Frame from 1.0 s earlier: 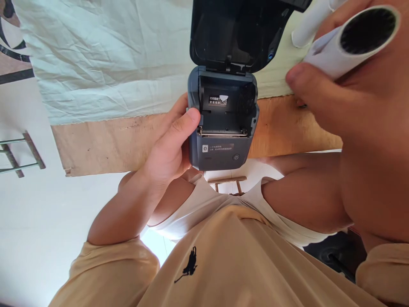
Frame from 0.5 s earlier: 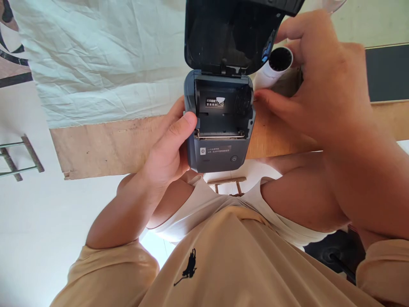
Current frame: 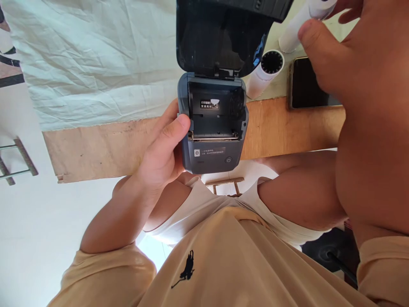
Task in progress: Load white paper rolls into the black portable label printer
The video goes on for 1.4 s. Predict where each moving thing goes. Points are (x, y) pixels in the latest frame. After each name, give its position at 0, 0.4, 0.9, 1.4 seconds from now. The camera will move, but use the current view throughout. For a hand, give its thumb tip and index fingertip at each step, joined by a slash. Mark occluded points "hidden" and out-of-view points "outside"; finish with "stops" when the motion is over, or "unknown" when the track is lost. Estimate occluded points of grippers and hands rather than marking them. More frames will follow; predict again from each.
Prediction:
white paper roll with narrow core: (304, 23) (304, 26) (272, 59) (231, 100)
left hand: (152, 96)/(210, 104) outside/(230, 41) unknown
right hand: (307, 27)/outside (305, 36)/outside unknown

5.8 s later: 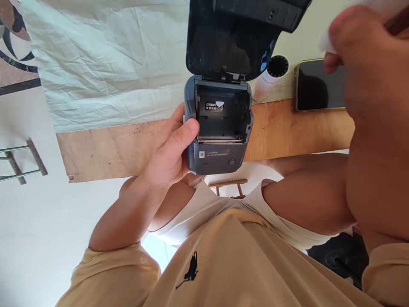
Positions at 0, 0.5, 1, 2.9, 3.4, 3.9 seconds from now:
black portable label printer: (218, 118) (218, 118) (219, 119) (218, 127) (220, 119) (221, 122)
white paper roll with wide black core: (270, 77) (270, 77) (270, 77) (221, 119) (222, 127) hidden
left hand: (193, 119)/(220, 110) (198, 107)/(223, 106) (189, 105)/(229, 108) (195, 103)/(220, 116) (219, 149)/(202, 93) (217, 153)/(204, 95)

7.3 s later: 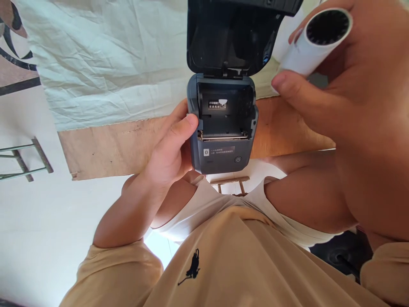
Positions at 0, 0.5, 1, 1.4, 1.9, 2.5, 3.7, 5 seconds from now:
black portable label printer: (222, 117) (223, 117) (223, 117) (223, 117) (223, 117) (223, 117) (224, 125) (226, 120)
white paper roll with wide black core: (313, 47) (274, 78) stops
white paper roll with narrow core: (291, 30) (291, 30) (300, 32) (308, 34) (310, 31) (310, 40) (240, 101) hidden
left hand: (169, 91)/(224, 105) (171, 93)/(220, 105) (165, 93)/(223, 108) (168, 96)/(225, 108) (169, 99)/(223, 106) (167, 97)/(223, 105) (214, 70)/(230, 72) (224, 142)/(210, 104)

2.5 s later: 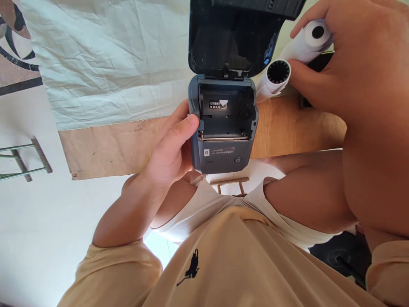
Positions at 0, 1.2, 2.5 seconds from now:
black portable label printer: (222, 118) (224, 126) (226, 121)
white paper roll with narrow core: (307, 44) (239, 102) hidden
left hand: (168, 98)/(222, 106) (215, 72)/(230, 74) (223, 142)/(210, 105)
right hand: (292, 63)/(288, 32) (260, 104)/(242, 104) (238, 127)/(280, 144)

